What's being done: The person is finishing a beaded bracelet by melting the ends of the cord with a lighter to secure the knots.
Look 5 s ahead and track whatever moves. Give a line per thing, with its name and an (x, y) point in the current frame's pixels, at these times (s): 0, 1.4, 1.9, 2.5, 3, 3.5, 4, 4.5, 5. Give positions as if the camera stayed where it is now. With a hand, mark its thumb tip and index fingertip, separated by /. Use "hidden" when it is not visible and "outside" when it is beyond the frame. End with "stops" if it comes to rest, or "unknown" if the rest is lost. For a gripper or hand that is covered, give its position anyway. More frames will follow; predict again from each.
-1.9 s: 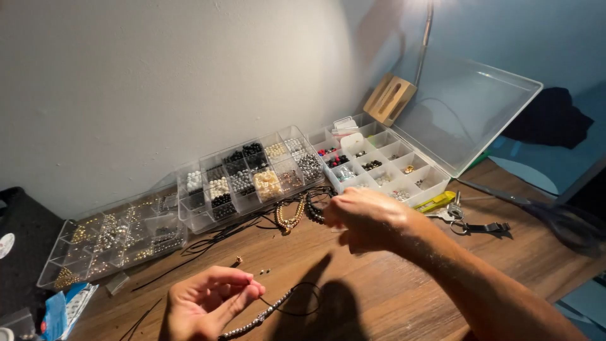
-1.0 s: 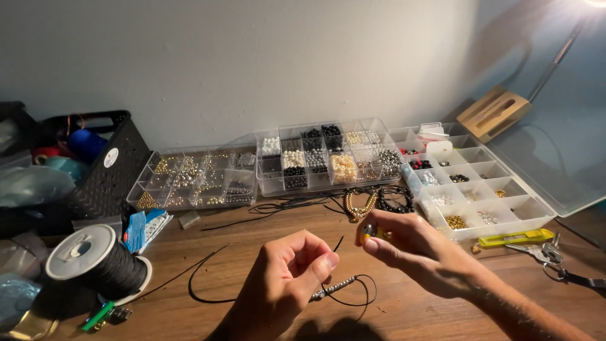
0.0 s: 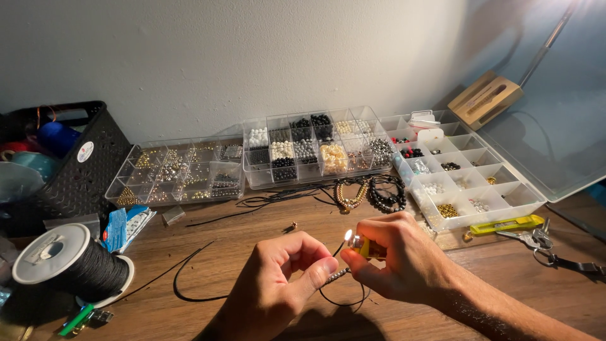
yellow lighter: (365, 246) (371, 245) (371, 245) (363, 228) (367, 232) (361, 238) (360, 238) (364, 249) (355, 253)
silver beaded bracelet on black cord: (335, 277) (346, 266) (343, 271) (329, 279) (324, 281) (324, 281) (324, 281) (325, 280) (337, 274)
left hand: (336, 262)/(331, 273) (343, 276)/(334, 279) (342, 277)/(337, 279) (331, 264)/(328, 272) (331, 262)/(327, 270) (331, 261)/(327, 269) (329, 259)/(326, 271) (331, 264)/(326, 272) (342, 268)/(333, 275)
right hand: (344, 253)/(381, 258) (351, 254)/(340, 240) (353, 254)/(350, 263) (361, 237)/(360, 223) (354, 237)/(350, 245) (349, 245)/(347, 247) (346, 253)/(337, 238) (350, 270)/(357, 256) (350, 247)/(342, 249)

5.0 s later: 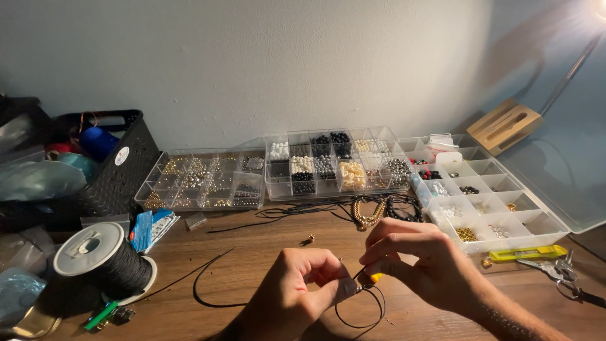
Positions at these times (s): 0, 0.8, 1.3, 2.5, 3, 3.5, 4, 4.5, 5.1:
yellow lighter: (372, 277) (372, 277) (383, 250) (384, 269) (382, 260) (376, 275) stops
silver beaded bracelet on black cord: (354, 291) (354, 292) (341, 297) (342, 297) (343, 295) (356, 291) stops
left hand: (359, 286)/(349, 292) (352, 287)/(345, 297) (348, 279)/(343, 289) (349, 282)/(344, 290) (351, 282)/(346, 290) (354, 289)/(344, 296) (355, 290)/(345, 295) (355, 290)/(346, 295) (351, 293)/(347, 300)
right hand: (370, 264)/(360, 266) (370, 273)/(357, 247) (363, 262)/(381, 266) (362, 277)/(388, 282) (370, 272)/(361, 251) (368, 257)/(362, 257) (372, 247)/(385, 261) (371, 253)/(387, 267) (366, 259)/(378, 268)

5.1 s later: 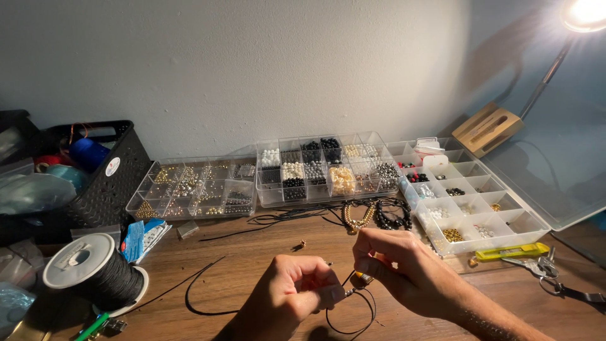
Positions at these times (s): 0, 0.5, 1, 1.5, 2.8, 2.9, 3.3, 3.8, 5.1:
silver beaded bracelet on black cord: (347, 294) (347, 293) (350, 292) (351, 293) (352, 304) (351, 305) (336, 308) (324, 306) (351, 292)
tiny metal bead: (329, 263) (329, 263) (329, 263) (329, 263) hidden hidden hidden (341, 272) (352, 285)
left hand: (342, 295)/(338, 302) (346, 296)/(340, 301) (350, 297)/(342, 305) (349, 296)/(345, 299) (329, 273)/(330, 259) (327, 272)/(336, 252) (333, 261)/(344, 244) (333, 278)/(331, 247) (345, 290)/(341, 258)
right hand: (354, 261)/(367, 270) (357, 269)/(360, 278) (358, 263)/(364, 277) (361, 281)/(359, 277) (350, 257)/(339, 241) (352, 253)/(361, 254) (352, 256)/(353, 259) (363, 277)/(369, 282) (365, 282)/(369, 290)

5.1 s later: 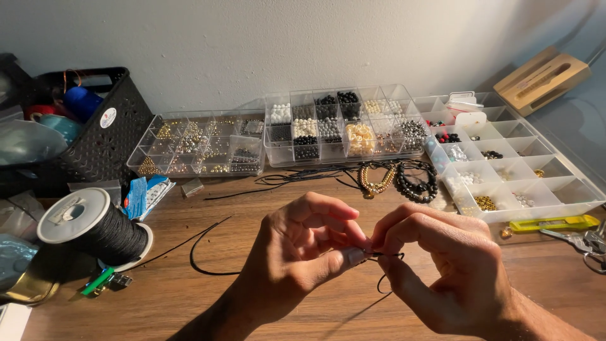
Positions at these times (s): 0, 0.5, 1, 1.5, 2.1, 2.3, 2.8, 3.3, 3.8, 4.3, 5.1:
silver beaded bracelet on black cord: (365, 260) (367, 261) (364, 262) (362, 263) (362, 262) (361, 262) (364, 262) (363, 261) (386, 312) (378, 318) (387, 294)
left hand: (358, 257)/(354, 222) (363, 258)/(355, 221) (364, 257)/(355, 219) (368, 256)/(356, 213) (366, 253)/(354, 209) (366, 252)/(351, 207) (362, 260)/(353, 214) (358, 255)/(363, 213) (357, 250)/(380, 240) (363, 283)/(383, 280) (352, 263)/(371, 250)
right hand: (382, 250)/(387, 259) (381, 250)/(383, 260) (375, 249)/(380, 258) (374, 250)/(373, 251) (374, 250)/(375, 252) (373, 249)/(375, 250) (374, 244)/(373, 257) (368, 251)/(358, 256) (365, 251)/(370, 263) (388, 273)/(381, 273) (373, 255)/(381, 271)

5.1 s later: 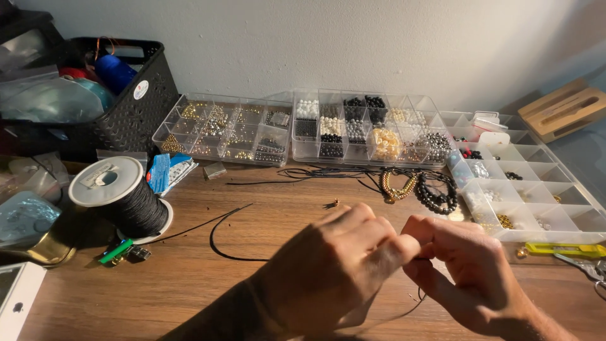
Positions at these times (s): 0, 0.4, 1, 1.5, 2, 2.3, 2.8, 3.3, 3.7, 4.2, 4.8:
silver beaded bracelet on black cord: (419, 296) (416, 292) hidden hidden (425, 293) (427, 298) (437, 291) (438, 284) (378, 257) (385, 259) (384, 265)
left hand: (387, 262)/(409, 251) (365, 261)/(415, 227) (431, 290)/(428, 234) (417, 281)/(408, 268) (403, 254)/(427, 226) (384, 251)/(416, 226) (385, 256)/(418, 231) (408, 277)/(426, 245) (375, 251)/(409, 217) (370, 247)/(401, 223) (376, 254)/(398, 205)
right hand: (404, 257)/(410, 273) (399, 252)/(407, 257) (392, 259)/(405, 265) (406, 272)/(394, 271) (395, 259)/(407, 265) (403, 254)/(398, 262) (406, 253)/(411, 267) (422, 247)/(419, 269) (390, 246)/(399, 259) (393, 253)/(398, 259) (390, 252)/(391, 259)

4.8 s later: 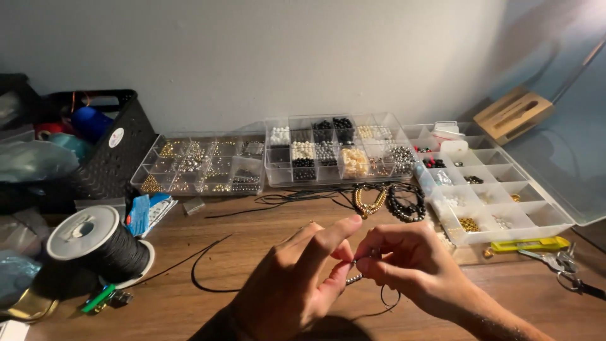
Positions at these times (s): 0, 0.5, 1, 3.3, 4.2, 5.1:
silver beaded bracelet on black cord: (353, 279) (351, 278) (373, 302) hidden (322, 285) (383, 274)
left hand: (346, 270)/(355, 224) (337, 266)/(358, 226) (349, 275)/(375, 240) (208, 145)/(219, 133) (309, 231)/(324, 239) (347, 248)/(344, 254)

